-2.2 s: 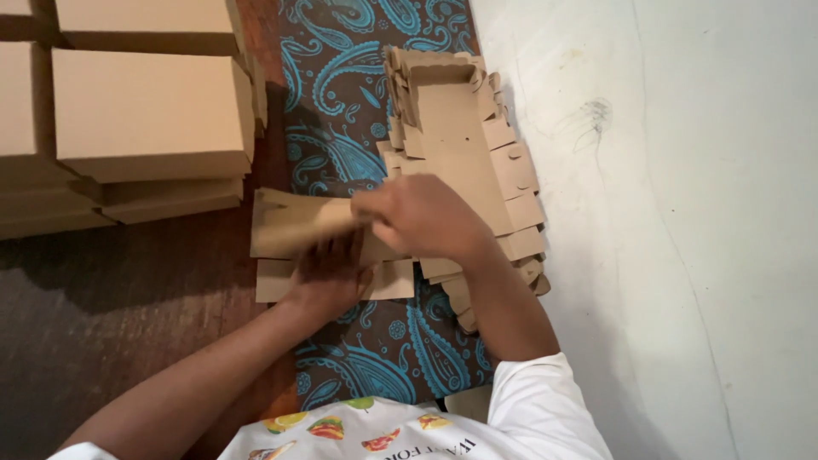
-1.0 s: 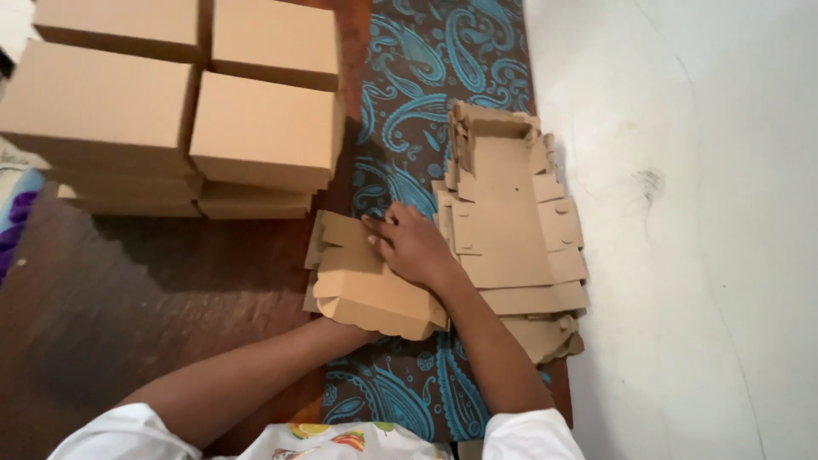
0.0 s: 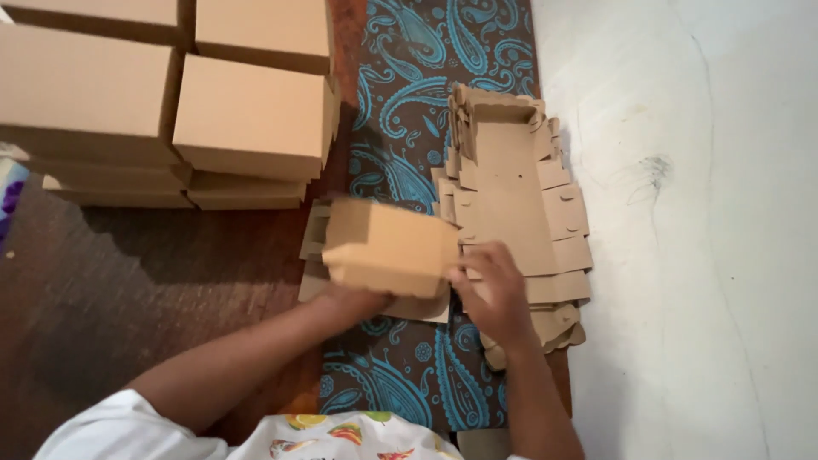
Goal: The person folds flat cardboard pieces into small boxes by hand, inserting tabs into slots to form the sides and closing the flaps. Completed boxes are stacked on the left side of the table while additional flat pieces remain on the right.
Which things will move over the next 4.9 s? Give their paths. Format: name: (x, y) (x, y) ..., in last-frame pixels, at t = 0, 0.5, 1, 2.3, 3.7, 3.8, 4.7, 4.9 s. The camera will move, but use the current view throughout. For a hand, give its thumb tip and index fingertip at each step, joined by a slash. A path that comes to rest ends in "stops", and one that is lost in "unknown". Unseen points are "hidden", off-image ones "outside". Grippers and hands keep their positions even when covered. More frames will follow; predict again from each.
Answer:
brown cardboard box blank: (381, 258) (381, 248) (391, 228) (389, 255) (397, 248) (394, 247) (395, 260) (394, 259)
left hand: (392, 297)/(396, 284) (379, 301)/(388, 275) (390, 269)/(353, 253) (392, 253)/(414, 208) (383, 230)/(375, 205) (380, 214)/(379, 187) (384, 165)/(372, 166) (371, 162)/(366, 161)
right hand: (447, 273)/(451, 265) (382, 316)/(365, 285) (410, 268)/(405, 262) (457, 248)/(468, 252) (454, 181)/(456, 160) (457, 181)/(457, 166) (463, 179)/(469, 174) (458, 186)/(452, 169)

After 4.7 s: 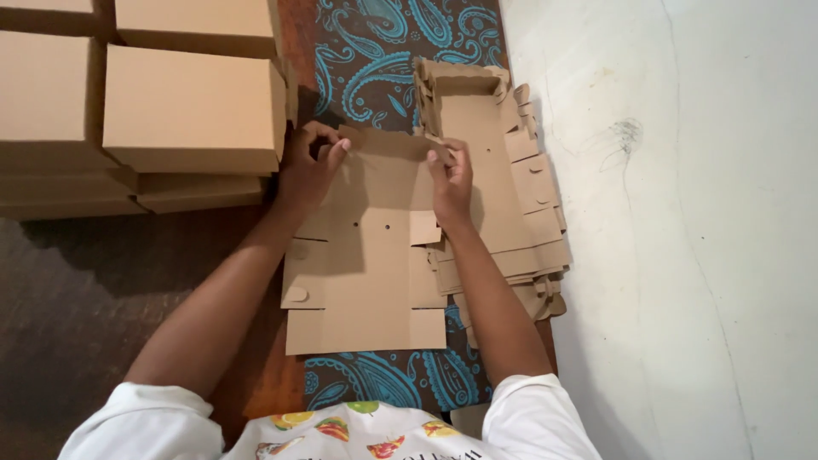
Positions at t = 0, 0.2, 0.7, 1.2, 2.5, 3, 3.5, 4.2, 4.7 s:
brown cardboard box blank: (369, 243) (368, 242) (366, 243) (366, 246) (375, 259) (367, 257) (370, 245) stops
left hand: (348, 143)/(336, 146) (334, 141)/(330, 141) (325, 144)/(348, 129) (339, 154)/(349, 130) (353, 165)/(360, 146) (331, 166)/(356, 153) (350, 183)/(362, 139) (346, 176)/(353, 137) (332, 196)/(361, 131)
right hand: (432, 152)/(439, 146) (427, 159)/(420, 142) (438, 166)/(413, 144) (443, 180)/(427, 151) (422, 165)/(419, 156) (418, 183)/(409, 171) (425, 169)/(422, 155) (444, 204)/(433, 162) (419, 210)/(422, 183)

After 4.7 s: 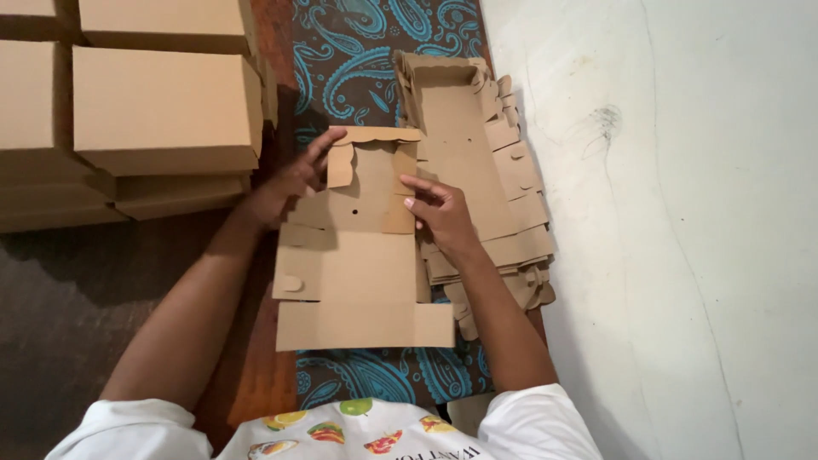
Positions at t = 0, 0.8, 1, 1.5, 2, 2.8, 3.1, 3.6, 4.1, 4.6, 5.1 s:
brown cardboard box blank: (357, 240) (362, 244) (361, 245) (360, 249) (355, 251) (350, 254) (345, 249) (342, 262) stops
left hand: (315, 196)/(342, 130) (341, 210)/(341, 128) (343, 212)/(344, 128) (343, 218)/(356, 141) (341, 215)/(355, 142) (342, 210)/(356, 148) (334, 179)/(352, 170) (373, 203)/(366, 179) (352, 219)/(344, 195) (353, 227)/(347, 205) (359, 243)/(363, 216)
right hand: (405, 206)/(406, 179) (402, 203)/(404, 177) (399, 204)/(402, 177) (417, 175)/(442, 148) (403, 216)/(412, 159) (404, 218)/(413, 163) (410, 211)/(415, 172) (401, 226)/(397, 213) (408, 225)/(403, 219) (404, 257)/(388, 210) (408, 222)/(399, 203)

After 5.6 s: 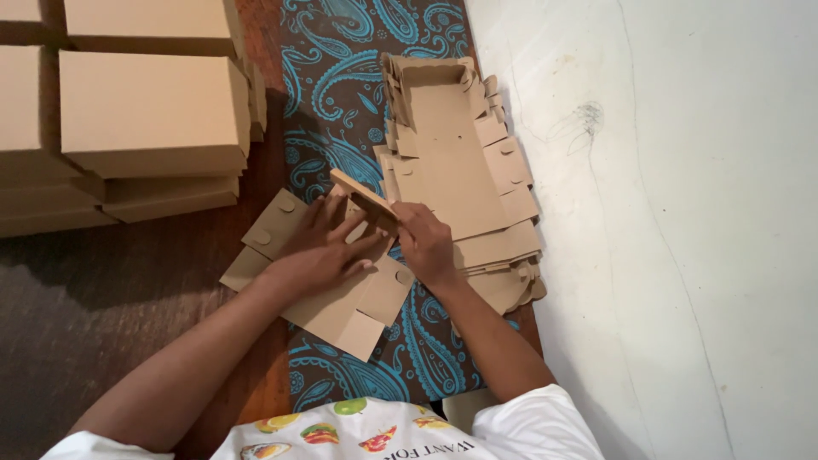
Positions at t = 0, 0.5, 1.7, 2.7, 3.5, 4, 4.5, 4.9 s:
left hand: (374, 266)/(381, 233) (349, 262)/(345, 259) (338, 267)/(340, 214) (316, 233)/(349, 218) (331, 249)/(346, 214) stops
right hand: (397, 215)/(389, 205) (379, 241)/(362, 231) (366, 273)/(360, 236) (407, 304)/(411, 267) (283, 350)/(314, 290) (291, 382)/(263, 341) (323, 344)/(302, 320) (332, 327)/(310, 307)

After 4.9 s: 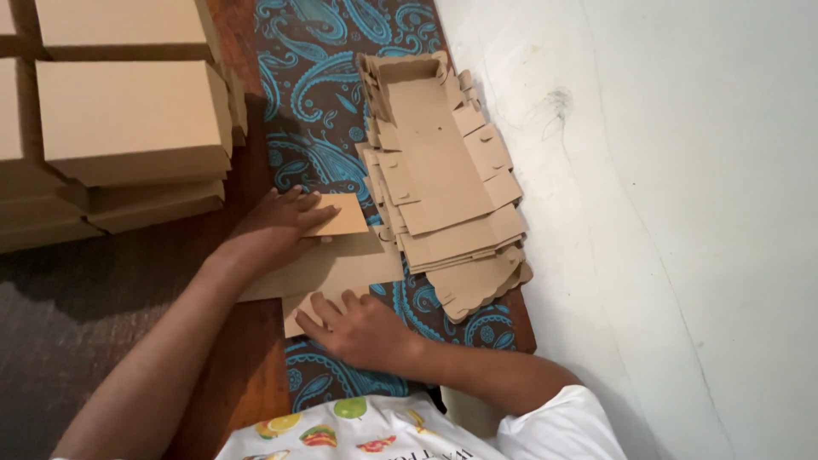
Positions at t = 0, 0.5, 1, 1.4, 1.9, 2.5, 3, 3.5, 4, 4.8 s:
brown cardboard box blank: (325, 261) (325, 253) (324, 254) (328, 253) (328, 257) (328, 260) (324, 253) (318, 236) (322, 242) (312, 237)
left hand: (317, 243)/(333, 211) (314, 237)/(323, 215) (308, 229)/(287, 180) (257, 277)/(219, 242) (288, 315)/(303, 292) (286, 327)/(311, 303) (281, 318)/(300, 294) (284, 319)/(300, 300) (291, 317)/(298, 305) (294, 309)/(300, 284)
right hand: (325, 324)/(303, 306) (335, 294)/(323, 294) (332, 314)/(319, 296) (337, 323)/(323, 310) (339, 325)/(322, 314) (348, 311)/(365, 250) (340, 297)/(377, 244) (356, 291)/(382, 235) (345, 321)/(337, 278) (347, 298)/(340, 282)

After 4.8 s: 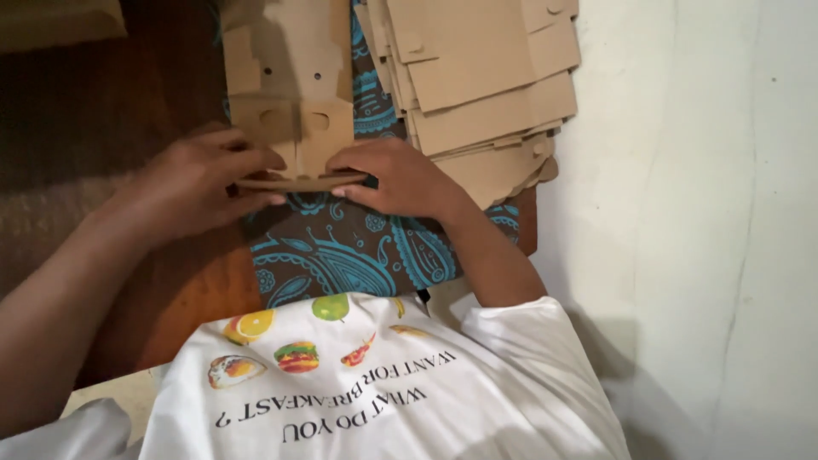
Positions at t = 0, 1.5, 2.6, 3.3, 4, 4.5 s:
brown cardboard box blank: (291, 100) (291, 73) (292, 71) (288, 63) (286, 72) (284, 84)
left hand: (270, 200)/(277, 167) (275, 196)/(277, 149) (283, 192)/(273, 142) (250, 146)/(268, 127) (228, 128)/(236, 119) (237, 128)/(222, 132)
right hand: (343, 195)/(333, 172) (347, 193)/(323, 151) (330, 181)/(325, 148) (323, 177)/(337, 139) (338, 138)/(340, 143) (354, 110)/(357, 120)

